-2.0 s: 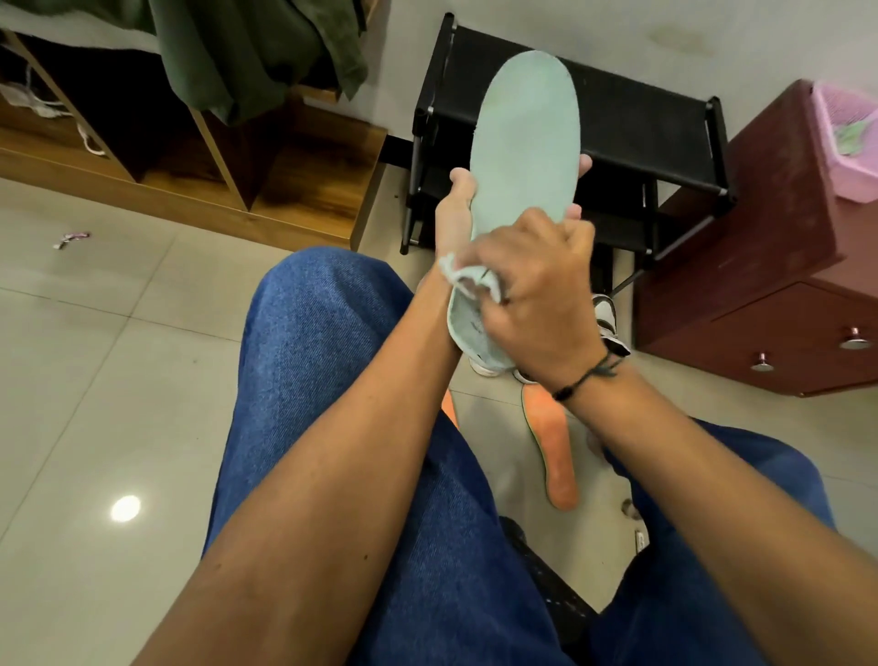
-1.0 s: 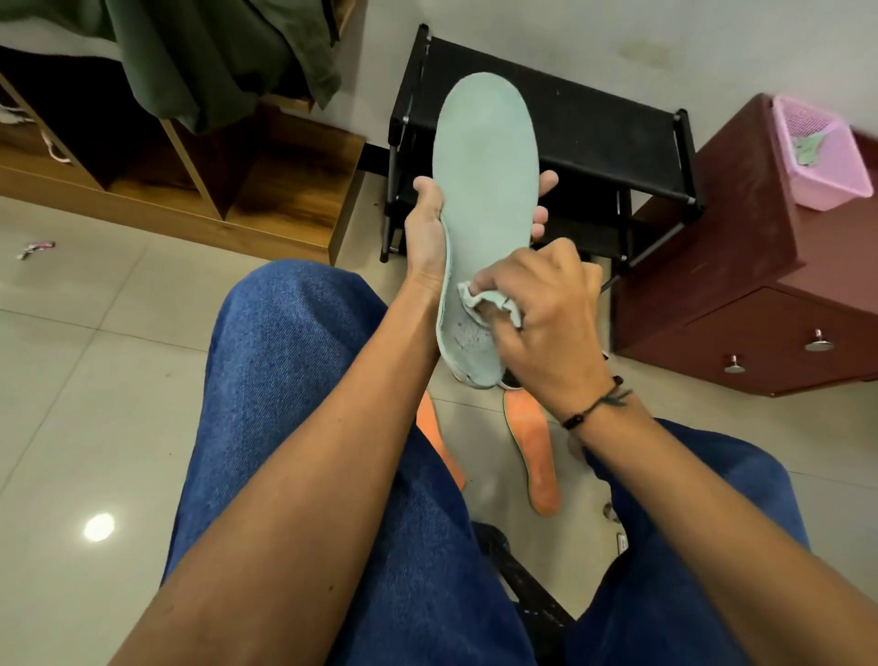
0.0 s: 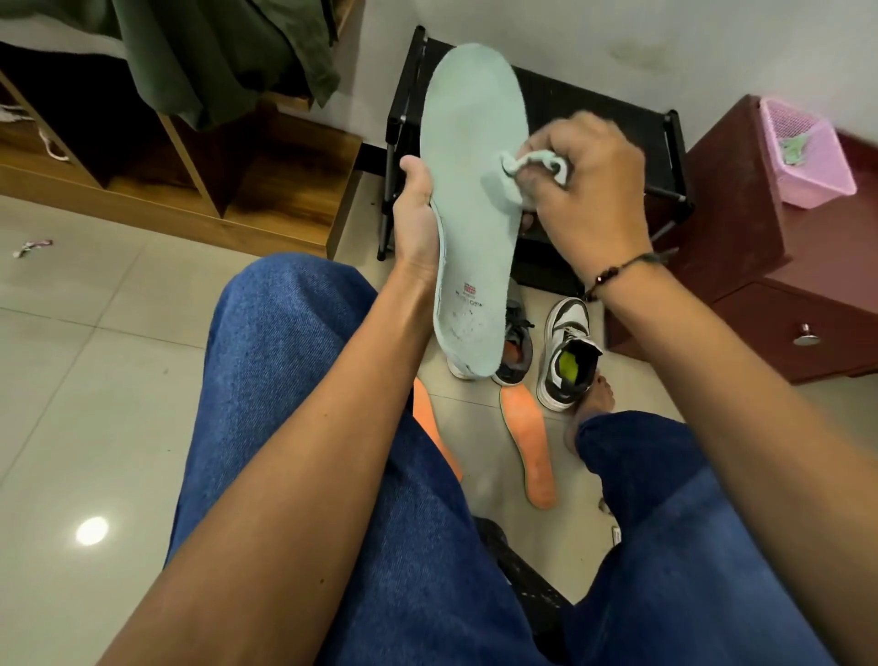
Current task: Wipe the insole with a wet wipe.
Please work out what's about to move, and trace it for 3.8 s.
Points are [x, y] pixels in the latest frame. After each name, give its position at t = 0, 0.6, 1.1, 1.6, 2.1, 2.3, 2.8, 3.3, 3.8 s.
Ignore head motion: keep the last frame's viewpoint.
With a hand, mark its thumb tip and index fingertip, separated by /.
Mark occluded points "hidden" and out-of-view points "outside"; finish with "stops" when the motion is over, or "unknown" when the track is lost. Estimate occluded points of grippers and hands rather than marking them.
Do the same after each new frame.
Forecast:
pale green insole: [475, 210] [465, 215] [482, 218] [491, 233] [481, 239] [489, 232] [504, 258] [498, 257] [491, 255]
crumpled wet wipe: [532, 167] [489, 289] [496, 223] [532, 180] [477, 274] [499, 247] [519, 144] [502, 247] [490, 197]
left hand: [409, 159]/[446, 188] [402, 155]/[501, 162] [422, 169]/[491, 177] [458, 186]/[488, 199] [444, 197]/[506, 204] [464, 185]/[517, 199] [501, 174]/[566, 201] [480, 187]/[506, 194] [478, 186]/[503, 188]
right hand: [517, 159]/[519, 160] [475, 279]/[474, 281] [488, 219]/[482, 217] [515, 179]/[509, 176] [471, 261]/[462, 264] [504, 232]/[485, 233] [523, 133]/[509, 134] [501, 240]/[491, 236] [499, 191]/[480, 191]

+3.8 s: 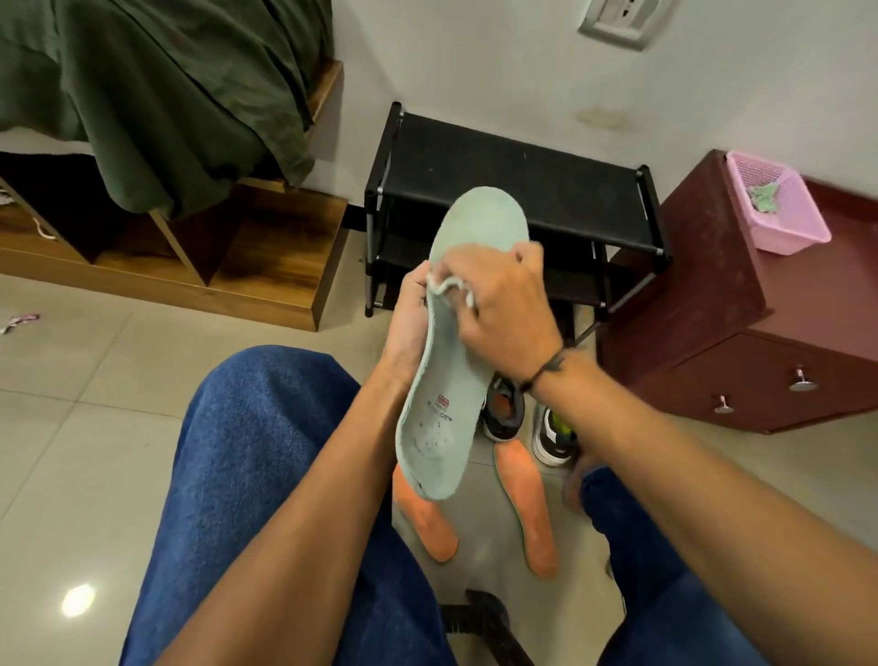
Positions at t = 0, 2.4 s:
pale green insole: [457, 343] [439, 295]
crumpled wet wipe: [451, 288] [438, 275]
left hand: [441, 274]/[464, 279] [420, 256]/[460, 262]
right hand: [460, 282]/[441, 283] [453, 259]/[429, 256]

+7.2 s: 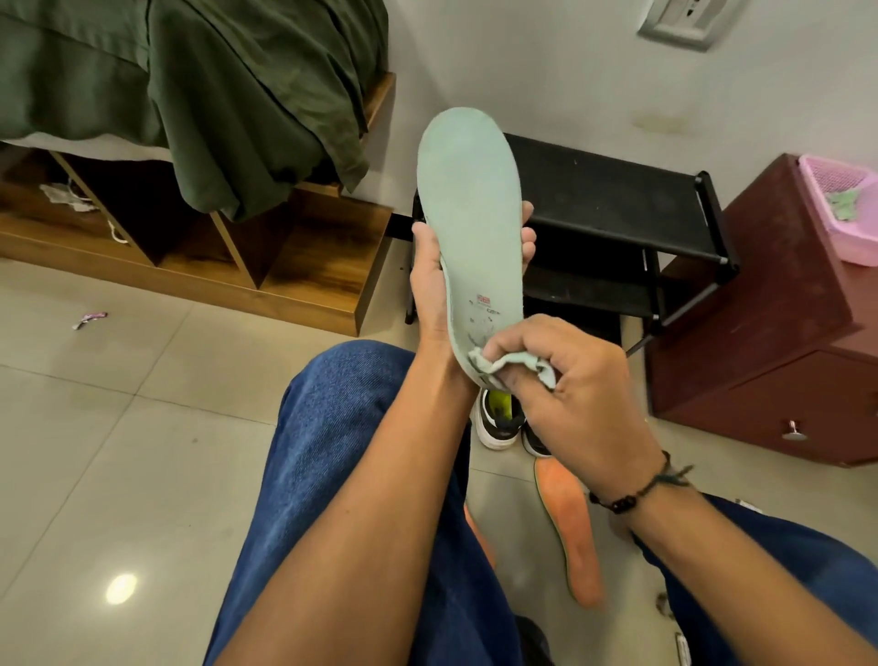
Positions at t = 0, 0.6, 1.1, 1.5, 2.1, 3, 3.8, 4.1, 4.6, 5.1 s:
pale green insole: [477, 247] [508, 185] [495, 192] [501, 169] [488, 179] [495, 140] [477, 141] [448, 155] [500, 222] [521, 419]
crumpled wet wipe: [510, 365] [540, 278] [510, 315] [524, 253] [532, 256] [519, 290] [529, 286] [499, 285] [531, 313] [577, 468]
left hand: [424, 218]/[510, 214] [470, 222]/[555, 239] [457, 222]/[555, 247] [446, 214]/[540, 217] [451, 219]/[538, 215] [441, 214]/[537, 218] [434, 224]/[534, 222] [419, 221]/[535, 223] [469, 273]/[538, 268] [534, 444]/[546, 444]
right hand: [498, 357]/[481, 354] [547, 273]/[533, 268] [502, 308]/[484, 307] [521, 248]/[509, 249] [526, 248]/[521, 245] [522, 291]/[505, 280] [528, 282]/[512, 275] [478, 284]/[469, 278] [522, 309]/[515, 307] [568, 470]/[561, 461]

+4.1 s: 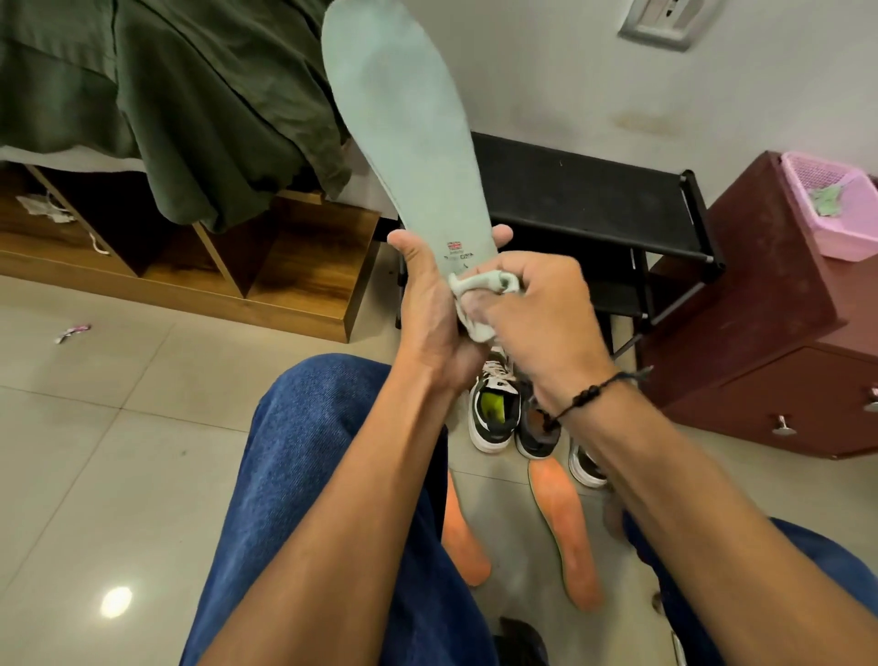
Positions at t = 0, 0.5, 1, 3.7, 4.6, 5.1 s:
pale green insole: [425, 165] [481, 229] [508, 425] [489, 499] stops
crumpled wet wipe: [480, 295] [516, 321] [567, 475] [584, 495] [612, 396] [562, 163]
orange insole: [567, 530] [567, 530] [567, 530] [578, 516] [586, 399] [552, 419]
left hand: [399, 232]/[514, 232] [452, 282]/[522, 275] [525, 450]/[537, 450] [548, 487]/[541, 488] [502, 227]/[590, 257] [397, 220]/[568, 224]
right hand: [459, 295]/[450, 290] [507, 317]/[499, 315] [559, 476]/[551, 468] [587, 478]/[588, 477] [603, 381]/[593, 391] [563, 156]/[551, 142]

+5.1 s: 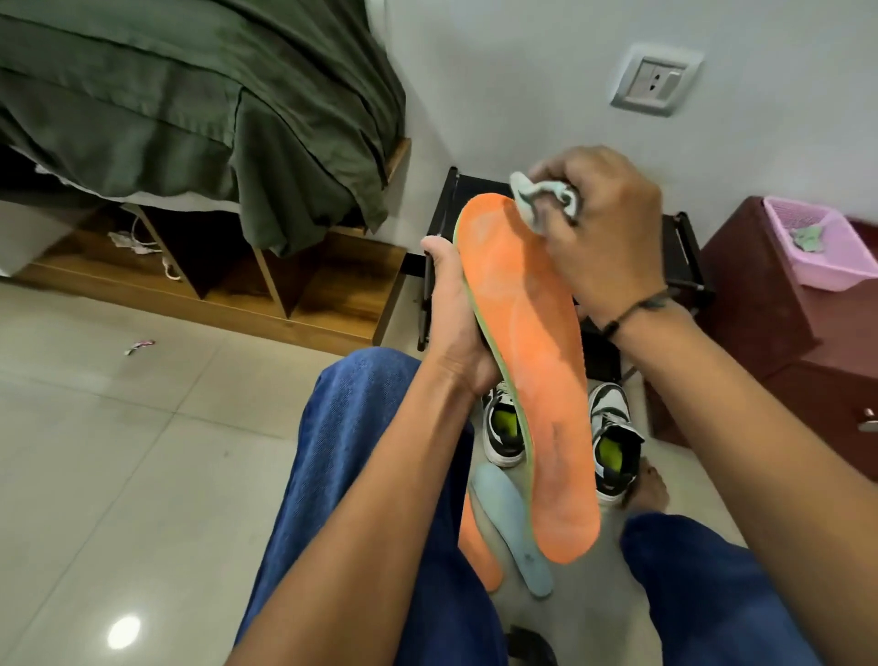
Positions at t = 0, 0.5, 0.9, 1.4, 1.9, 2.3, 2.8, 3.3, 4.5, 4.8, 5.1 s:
crumpled wet wipe: [542, 199] [479, 258] [510, 216] [485, 296] [477, 244] [513, 220] [478, 261] [537, 223] [507, 231] [484, 278] [495, 316]
orange insole: [538, 371] [505, 363] [515, 366] [511, 380] [517, 380] [520, 379] [519, 379] [519, 377] [518, 380] [506, 388] [510, 390]
left hand: [432, 237]/[548, 239] [414, 235]/[523, 231] [430, 239]/[526, 236] [425, 242]/[495, 225] [464, 251]/[518, 253] [452, 250]/[538, 251] [461, 251]/[519, 255] [455, 249]/[537, 261] [448, 248]/[532, 250] [443, 255]/[515, 252] [438, 256]/[516, 253]
right hand: [542, 195]/[535, 186] [482, 251]/[478, 259] [514, 214]/[500, 206] [475, 288]/[468, 296] [471, 232]/[476, 242] [526, 205]/[521, 201] [463, 246]/[480, 263] [546, 212]/[546, 212] [513, 230]/[499, 224] [484, 276]/[467, 277] [490, 318]/[471, 316]

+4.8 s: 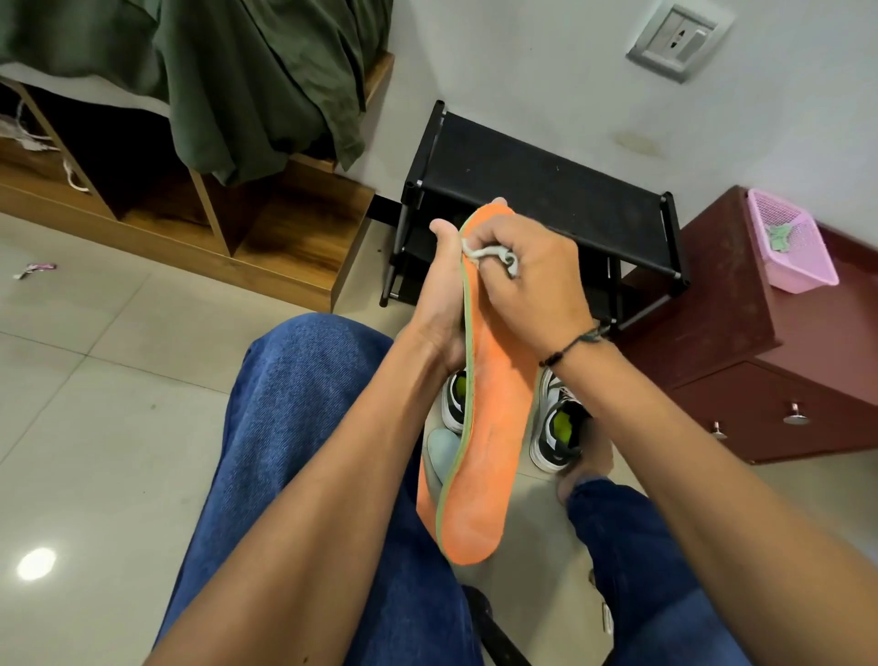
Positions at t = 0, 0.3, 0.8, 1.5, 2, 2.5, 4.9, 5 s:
crumpled wet wipe: [491, 255] [501, 304] [504, 252] [495, 240] [494, 320] [571, 227] [507, 361] [514, 381]
orange insole: [498, 382] [503, 387] [516, 386] [492, 385] [494, 386] [532, 354] hidden hidden
left hand: [442, 218]/[526, 226] [437, 219]/[530, 228] [459, 217]/[548, 242] [440, 221]/[525, 243] [439, 234]/[524, 261] [473, 223]/[579, 249] unknown
right hand: [492, 253]/[471, 251] [494, 306]/[474, 301] [508, 250]/[488, 250] [513, 230]/[494, 236] [488, 314]/[473, 315] [562, 225]/[550, 226] [499, 336]/[497, 355] [498, 359]/[501, 377]

